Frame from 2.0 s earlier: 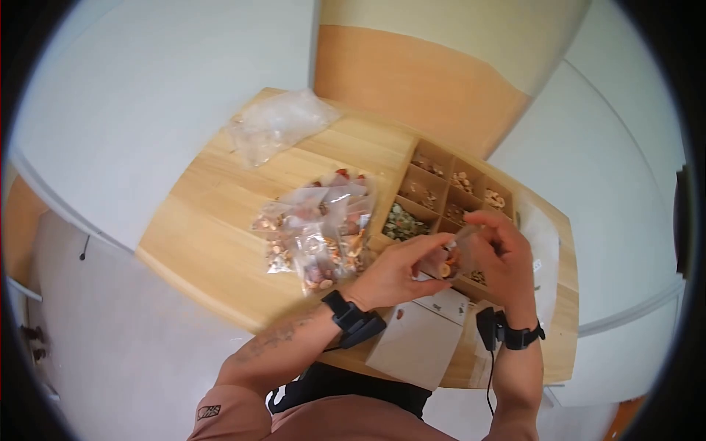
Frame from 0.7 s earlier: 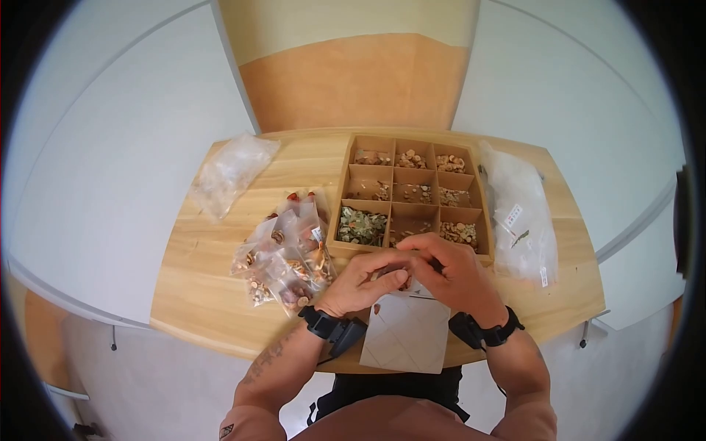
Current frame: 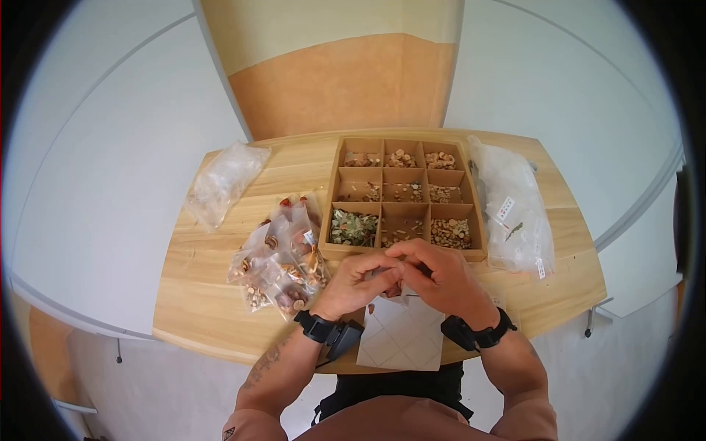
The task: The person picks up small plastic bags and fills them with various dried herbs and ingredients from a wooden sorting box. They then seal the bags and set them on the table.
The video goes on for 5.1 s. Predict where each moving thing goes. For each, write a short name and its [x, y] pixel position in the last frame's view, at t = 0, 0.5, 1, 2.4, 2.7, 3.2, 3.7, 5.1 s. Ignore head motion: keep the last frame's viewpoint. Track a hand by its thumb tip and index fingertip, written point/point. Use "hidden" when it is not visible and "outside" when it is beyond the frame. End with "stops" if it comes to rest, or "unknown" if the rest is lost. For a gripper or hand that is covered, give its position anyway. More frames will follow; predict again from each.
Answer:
small clear bag filled with dried herbs: [393, 284] [394, 282] [390, 284] [342, 273] [306, 277] [306, 275] [309, 272] [262, 276]
left hand: [397, 273]/[403, 271] [395, 270]/[401, 270] [386, 266]/[393, 268] [344, 259]/[350, 263] [305, 259]/[310, 259] [307, 260]/[312, 260] [309, 254]/[315, 258] [252, 263]/[258, 264]
right hand: [404, 266]/[396, 253] [409, 267]/[407, 253] [426, 271]/[423, 260] [427, 287]/[423, 282] stops

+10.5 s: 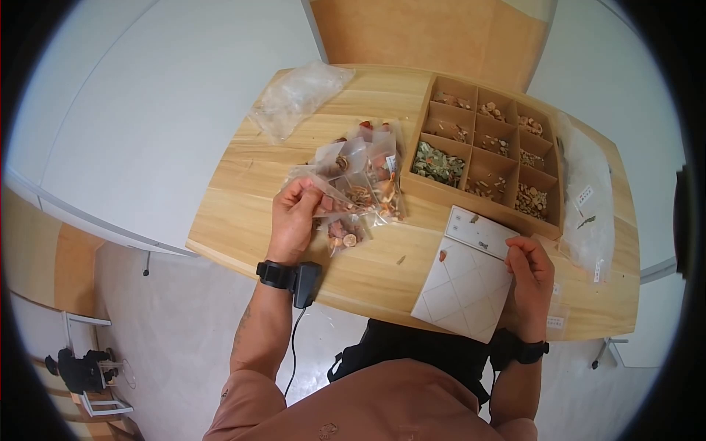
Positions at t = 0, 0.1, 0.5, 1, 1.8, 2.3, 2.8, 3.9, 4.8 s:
small clear bag filled with dried herbs: [325, 197] [325, 197] [325, 197] [327, 197] [331, 199] [337, 207] [349, 209] [368, 213] [368, 211]
left hand: [316, 186]/[324, 187] [316, 187]/[324, 188] [317, 185]/[325, 188] [319, 186]/[327, 190] [321, 188]/[330, 191] [330, 193]/[337, 199] [340, 194]/[347, 198] [362, 184]/[361, 190] [349, 225]/[354, 221]

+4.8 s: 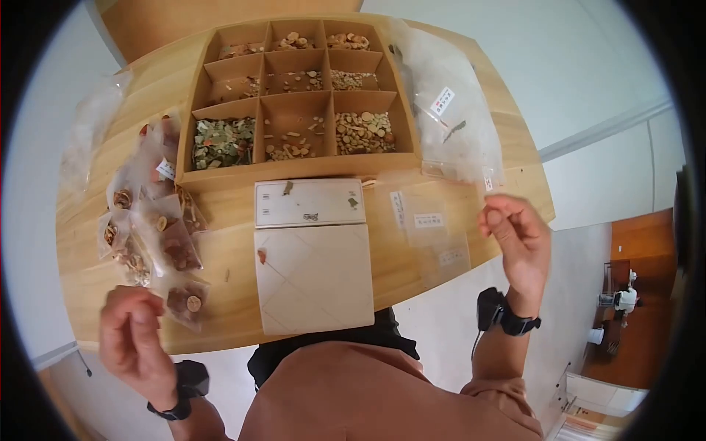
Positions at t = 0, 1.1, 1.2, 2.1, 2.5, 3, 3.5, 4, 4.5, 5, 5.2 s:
small clear bag with white label: [428, 223] [421, 203] [415, 202] [427, 152] [436, 177] [433, 113] [394, 141] [389, 388] [369, 431] [352, 401] [347, 361]
left hand: [134, 300]/[138, 291] [350, 333]/[361, 290] [351, 333]/[361, 291] [345, 296]/[366, 229] [401, 192]/[438, 137] [410, 129]/[407, 119] [375, 144]/[377, 145] [381, 369]/[377, 365] [370, 421]/[363, 416] [356, 382]/[357, 373] [336, 356]/[335, 335]
right hand: [486, 215]/[481, 198] [426, 231]/[425, 193] [422, 230]/[424, 200] [448, 161]/[448, 153] [445, 170]/[443, 161] [417, 181]/[424, 151] [343, 336]/[341, 329] [415, 374]/[416, 358] [399, 416]/[384, 411] [348, 391]/[348, 379] [342, 360]/[345, 345]

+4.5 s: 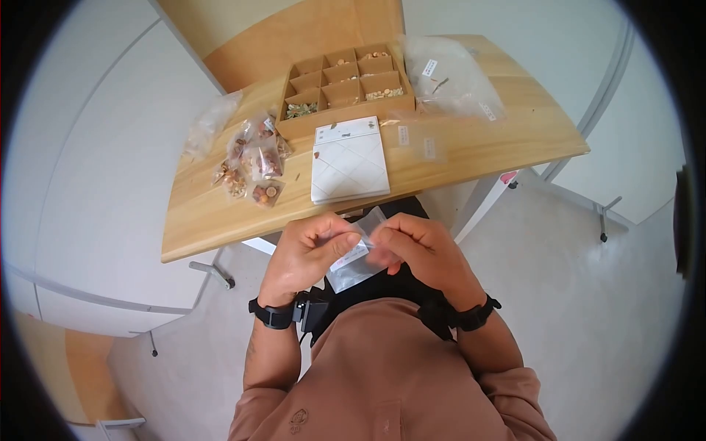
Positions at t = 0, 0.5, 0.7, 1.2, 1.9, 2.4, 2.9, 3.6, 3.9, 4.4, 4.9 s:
small clear bag with white label: [355, 251] [350, 225] [348, 183] [357, 154] [364, 134] [368, 122] [351, 109] [346, 102] stops
left hand: [355, 236]/[354, 238] [351, 202]/[354, 197] [338, 176]/[339, 162] [346, 148]/[343, 135] [354, 156]/[361, 105] [366, 135]/[369, 90] [346, 121]/[349, 80] [335, 127]/[333, 87] stops
right hand: [382, 235]/[375, 241] [349, 223]/[355, 221] [348, 193]/[353, 188] [350, 159]/[359, 154] [361, 144]/[362, 140] [372, 118]/[380, 119] [355, 111]/[354, 101] [303, 61]/[302, 63] [302, 78]/[304, 77] [301, 78]/[303, 79] [303, 79]/[310, 76]

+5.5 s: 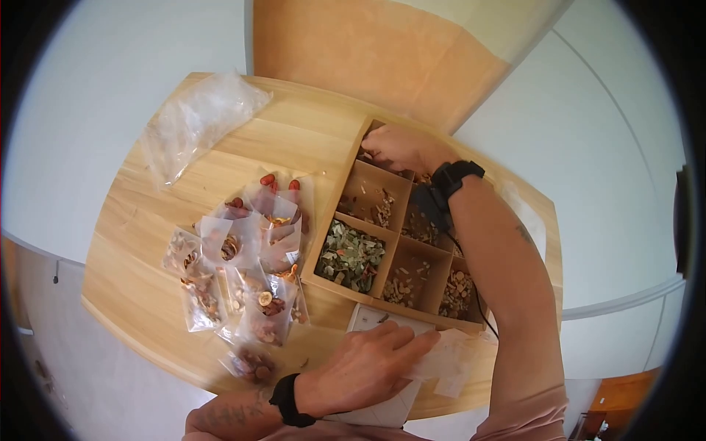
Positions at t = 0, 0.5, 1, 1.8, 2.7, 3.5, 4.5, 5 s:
small clear bag with white label: [443, 355] [442, 356] [442, 356] [443, 356] [441, 354] [437, 352] [411, 302] [411, 316]
handful of brown dried herbs: [367, 154] hidden hidden [357, 152] hidden [380, 142] [513, 289] [486, 314]
left hand: [400, 375]/[435, 331] [405, 372]/[439, 331] [406, 369]/[437, 331] [402, 371]/[437, 332] [399, 372]/[435, 332] [402, 363]/[435, 322] [391, 314]/[410, 265] [384, 321]/[416, 274]
right hand: [365, 146]/[370, 158] [348, 159]/[350, 161] [352, 168]/[355, 162] [352, 172]/[352, 169] [351, 158]/[350, 159] [365, 126]/[368, 132] [542, 239]/[521, 259] [524, 271]/[501, 283]

